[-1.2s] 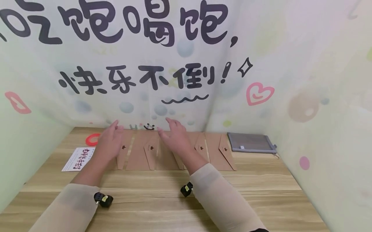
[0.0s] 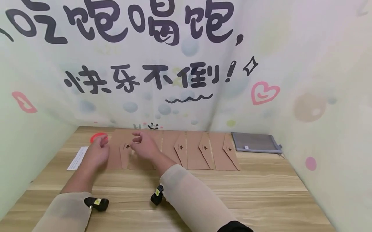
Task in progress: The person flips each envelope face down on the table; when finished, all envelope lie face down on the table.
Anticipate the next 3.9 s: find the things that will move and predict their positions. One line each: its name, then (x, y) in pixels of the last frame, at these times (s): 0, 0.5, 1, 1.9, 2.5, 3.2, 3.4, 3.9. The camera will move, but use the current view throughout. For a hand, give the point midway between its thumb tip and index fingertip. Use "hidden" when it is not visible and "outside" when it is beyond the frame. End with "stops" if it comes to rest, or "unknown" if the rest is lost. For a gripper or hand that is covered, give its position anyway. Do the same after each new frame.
left hand: (107, 139) (107, 142) (113, 144) (125, 137) (121, 132) (108, 137) (107, 139) (110, 145)
right hand: (131, 138) (129, 143) (131, 141) (121, 141) (117, 140) (124, 144) stops

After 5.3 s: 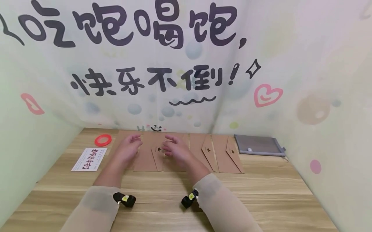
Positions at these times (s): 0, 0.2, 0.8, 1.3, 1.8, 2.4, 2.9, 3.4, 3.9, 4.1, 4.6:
left hand: (141, 138) (144, 139) (144, 142) (146, 143) (151, 143) (157, 142) (156, 140) (145, 135) (140, 139) (138, 141) (140, 143)
right hand: (163, 139) (164, 140) (164, 142) (167, 141) (160, 143) (158, 143) (155, 143) (156, 146) (160, 145) stops

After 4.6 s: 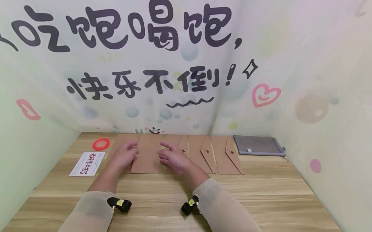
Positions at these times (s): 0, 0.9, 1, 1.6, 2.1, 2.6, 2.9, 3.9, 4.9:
left hand: (137, 146) (154, 143) (157, 141) (166, 145) (168, 147) (170, 147) (173, 149) (182, 147) (169, 143)
right hand: (158, 147) (183, 139) (185, 139) (189, 140) (189, 142) (190, 140) (188, 141) (181, 141) (183, 145)

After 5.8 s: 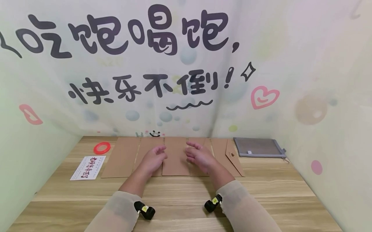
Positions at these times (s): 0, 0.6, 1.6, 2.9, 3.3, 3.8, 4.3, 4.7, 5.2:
left hand: (166, 151) (175, 149) (193, 151) (206, 158) (209, 155) (205, 153) (201, 150) (196, 152) (192, 155)
right hand: (186, 146) (207, 143) (218, 148) (211, 149) (207, 150) (205, 153) (207, 154) (212, 153) (214, 152)

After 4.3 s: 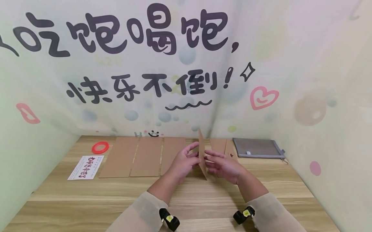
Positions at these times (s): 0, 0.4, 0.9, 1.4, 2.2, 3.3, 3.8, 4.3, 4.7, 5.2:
left hand: (200, 150) (195, 153) (191, 155) (192, 157) (208, 155) (222, 161) (226, 165) (229, 165) (231, 162) (231, 160)
right hand: (206, 154) (211, 153) (213, 152) (212, 153) (230, 151) (244, 154) (245, 153) (237, 154) (233, 153) (230, 156)

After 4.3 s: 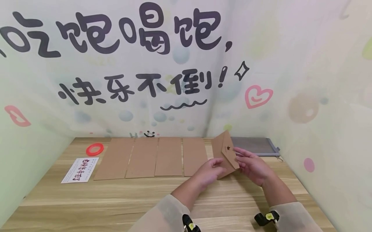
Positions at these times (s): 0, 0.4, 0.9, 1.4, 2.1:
left hand: (225, 164) (227, 161) (227, 159) (223, 157) (216, 159)
right hand: (233, 153) (229, 152) (225, 154) (227, 156) (234, 153)

